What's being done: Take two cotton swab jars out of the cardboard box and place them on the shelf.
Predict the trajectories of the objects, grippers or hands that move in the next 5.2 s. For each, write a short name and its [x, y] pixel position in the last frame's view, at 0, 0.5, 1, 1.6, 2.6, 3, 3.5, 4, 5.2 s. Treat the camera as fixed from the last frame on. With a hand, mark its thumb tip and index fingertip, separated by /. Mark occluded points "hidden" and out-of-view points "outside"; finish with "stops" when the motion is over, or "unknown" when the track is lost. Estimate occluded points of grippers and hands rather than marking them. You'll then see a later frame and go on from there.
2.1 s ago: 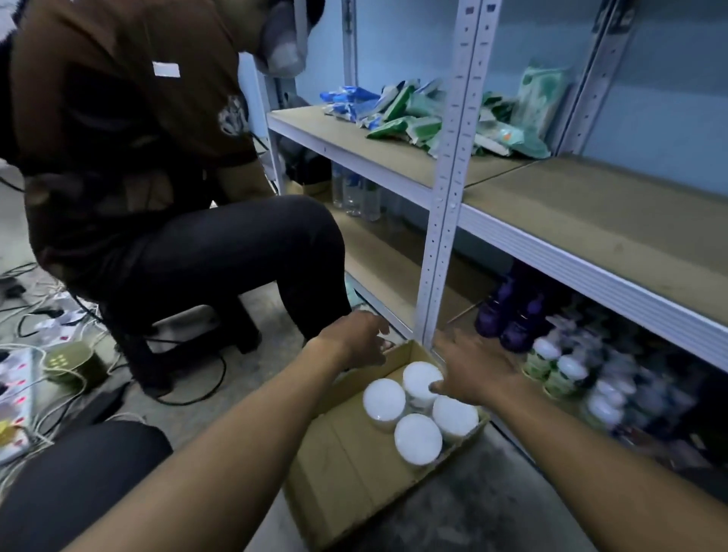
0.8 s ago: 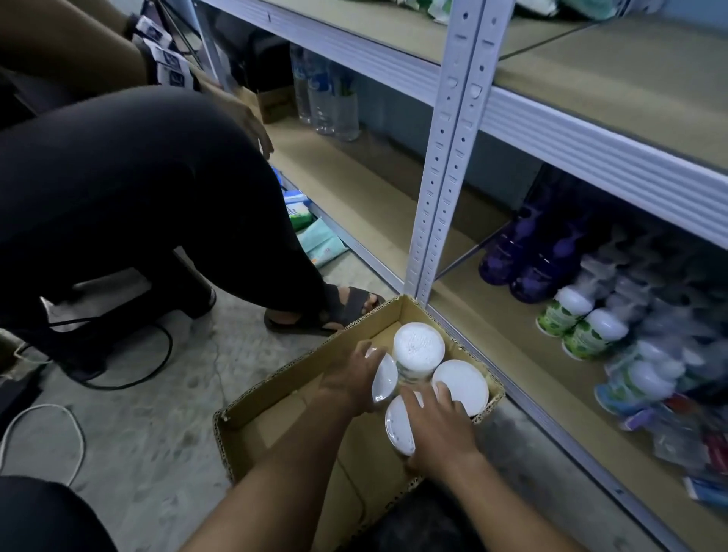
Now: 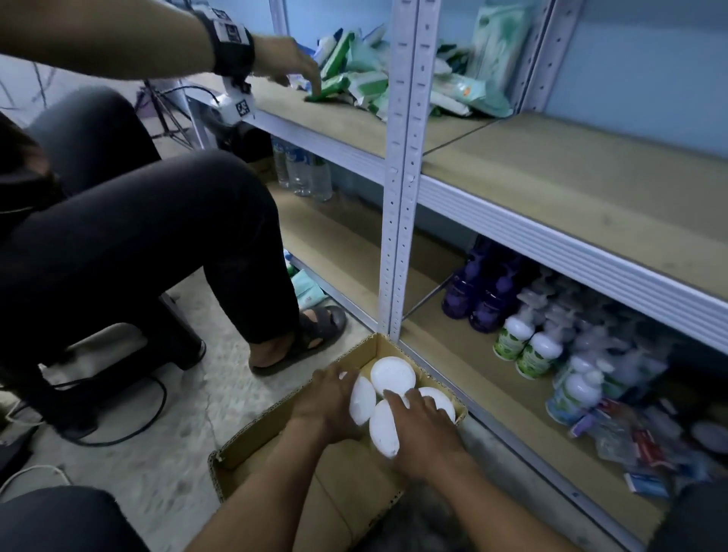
white cotton swab jar: [357, 402] [376, 356] [485, 306] outside outside outside outside outside outside
white cotton swab jar: [388, 429] [418, 408] [675, 401] hidden hidden outside outside outside outside
left hand: [363, 426]/[357, 366] [389, 381]/[374, 302] [488, 330]/[463, 223] outside outside outside outside outside outside
right hand: [391, 451]/[387, 386] [405, 426]/[413, 343] [577, 400]/[568, 274] outside outside outside outside outside outside

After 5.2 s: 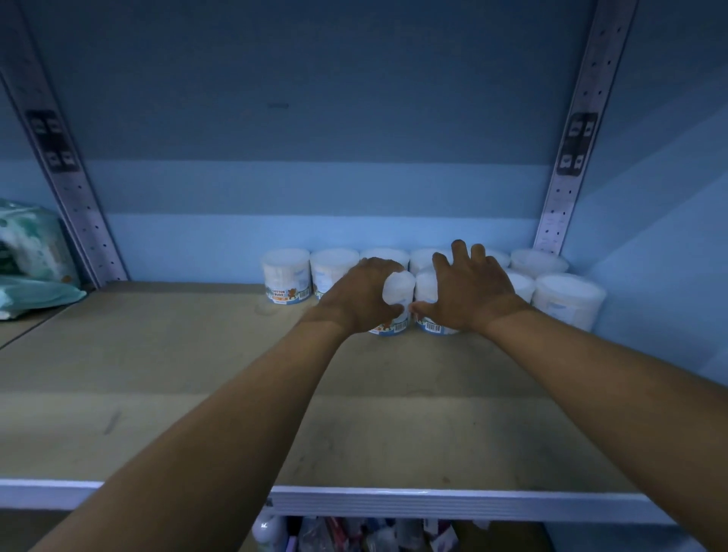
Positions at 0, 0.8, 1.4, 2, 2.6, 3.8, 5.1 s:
white cotton swab jar: outside outside outside outside outside outside [267, 429]
white cotton swab jar: outside outside outside outside outside outside [385, 460]
left hand: [397, 301]/[393, 277] outside/[6, 448] outside outside outside outside [270, 458]/[304, 337]
right hand: [408, 302]/[439, 264] [72, 490]/[125, 393] outside outside outside outside [316, 444]/[369, 375]

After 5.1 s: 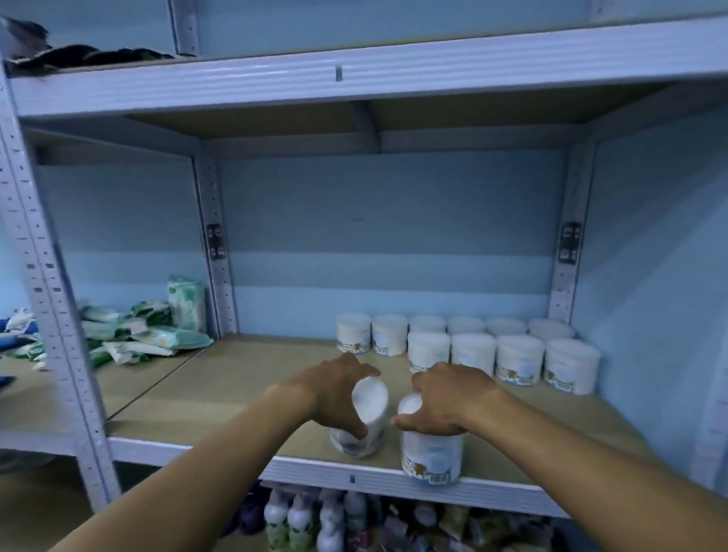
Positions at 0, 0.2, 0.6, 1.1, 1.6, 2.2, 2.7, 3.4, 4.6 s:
white cotton swab jar: [361, 417] [360, 419] [354, 420] [350, 420] [345, 397] [344, 369] [347, 358] [348, 353] [349, 348]
white cotton swab jar: [430, 442] [428, 440] [425, 435] [417, 430] [394, 402] [384, 372] [385, 360] [386, 355] [389, 352]
left hand: [364, 431]/[380, 366] [367, 431]/[379, 369] [375, 420]/[378, 367] [357, 418]/[374, 380] [339, 398]/[364, 367] [338, 367]/[360, 344] [344, 357]/[361, 334] [346, 352]/[362, 330] [366, 379]/[370, 352]
right hand: [392, 421]/[419, 392] [388, 418]/[421, 394] [410, 456]/[401, 381] [413, 446]/[393, 387] [380, 409]/[385, 366] [362, 374]/[381, 344] [366, 360]/[383, 337] [366, 353]/[385, 331] [405, 378]/[415, 339]

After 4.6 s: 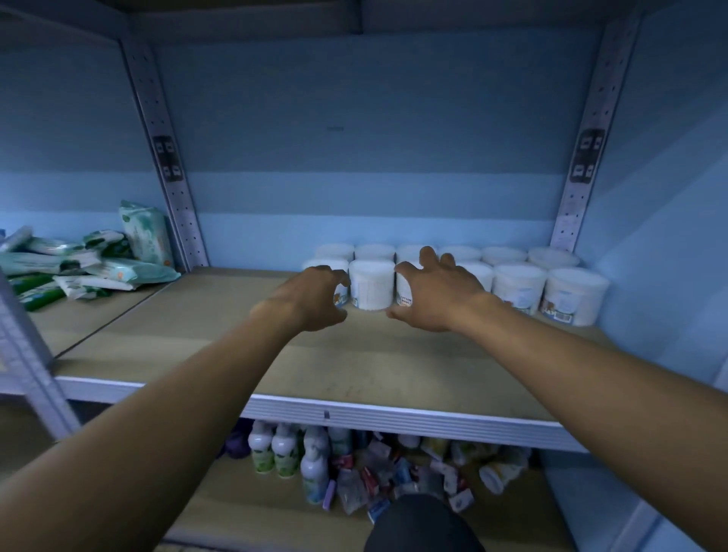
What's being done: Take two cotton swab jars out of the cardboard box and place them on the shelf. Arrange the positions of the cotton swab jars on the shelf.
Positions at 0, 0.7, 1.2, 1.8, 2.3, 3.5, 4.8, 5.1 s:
white cotton swab jar: [519, 288] [519, 288] [519, 288] [519, 288] [520, 290] [519, 305] [535, 352] [534, 352]
white cotton swab jar: [573, 296] [573, 296] [573, 296] [573, 296] [567, 295] [578, 315] [610, 363] [612, 366]
left hand: [343, 311]/[348, 282] [375, 323]/[375, 287] [448, 333]/[450, 297] [496, 342]/[497, 306] [532, 291]/[528, 255] [536, 305]/[534, 275] [561, 357]/[547, 308] [561, 362]/[549, 320]
right hand: [386, 309]/[400, 267] [425, 346]/[441, 294] [485, 350]/[505, 313] [526, 348]/[542, 317] [555, 299]/[566, 258] [573, 321]/[557, 272] [587, 364]/[579, 310] [595, 362]/[579, 316]

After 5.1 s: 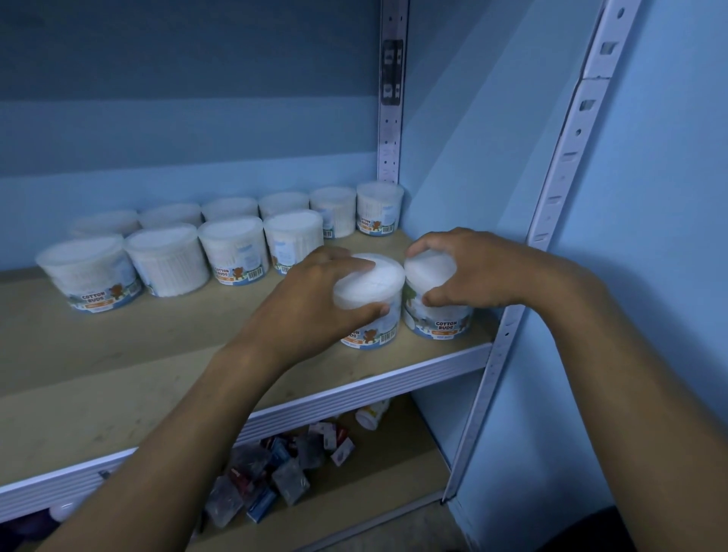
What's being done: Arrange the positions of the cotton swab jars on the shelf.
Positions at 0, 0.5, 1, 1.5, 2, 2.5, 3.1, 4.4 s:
white cotton swab jar: [369, 300] [376, 309] [384, 314] stops
white cotton swab jar: [437, 296] [442, 302] [450, 304] [453, 305] [452, 305] [445, 320] stops
left hand: [388, 309]/[374, 263] [398, 308]/[379, 257] [410, 319]/[388, 259] [416, 324]/[384, 261] [402, 309]/[375, 264] [365, 284]/[343, 249] [223, 288]/[200, 255] [252, 243]/[238, 214]
right hand: [421, 298]/[403, 251] [430, 307]/[406, 254] [441, 313]/[413, 253] [443, 314]/[415, 253] [441, 312]/[413, 254] [424, 289]/[398, 237] [320, 271]/[305, 231] [269, 243]/[277, 211]

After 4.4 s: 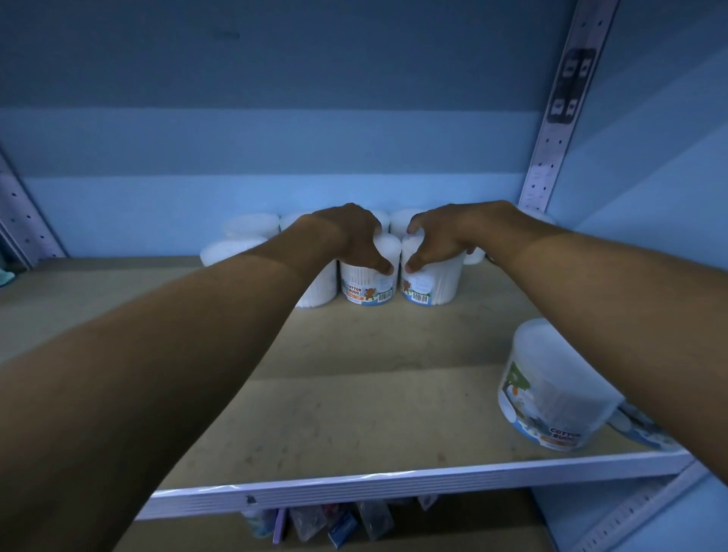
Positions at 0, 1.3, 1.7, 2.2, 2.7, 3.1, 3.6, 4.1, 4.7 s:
white cotton swab jar: [370, 272] [348, 332] [342, 359] [342, 369] [349, 397] [362, 407] [362, 404] stops
white cotton swab jar: [431, 272] [427, 331] [430, 356] [435, 364] [449, 386] [463, 397] stops
left hand: [393, 266]/[377, 232] [374, 339]/[374, 272] [371, 371]/[369, 294] [372, 379]/[370, 299] [400, 414]/[371, 331] [421, 427]/[381, 342] [419, 426]/[383, 337] [360, 340]/[334, 300] [254, 318]/[259, 271]
right hand: [407, 268]/[413, 231] [408, 338]/[385, 280] [436, 374]/[382, 289] [404, 373]/[401, 295] [444, 403]/[399, 322] [465, 420]/[411, 335] [463, 425]/[409, 338] [405, 364]/[383, 295] [341, 320]/[331, 268]

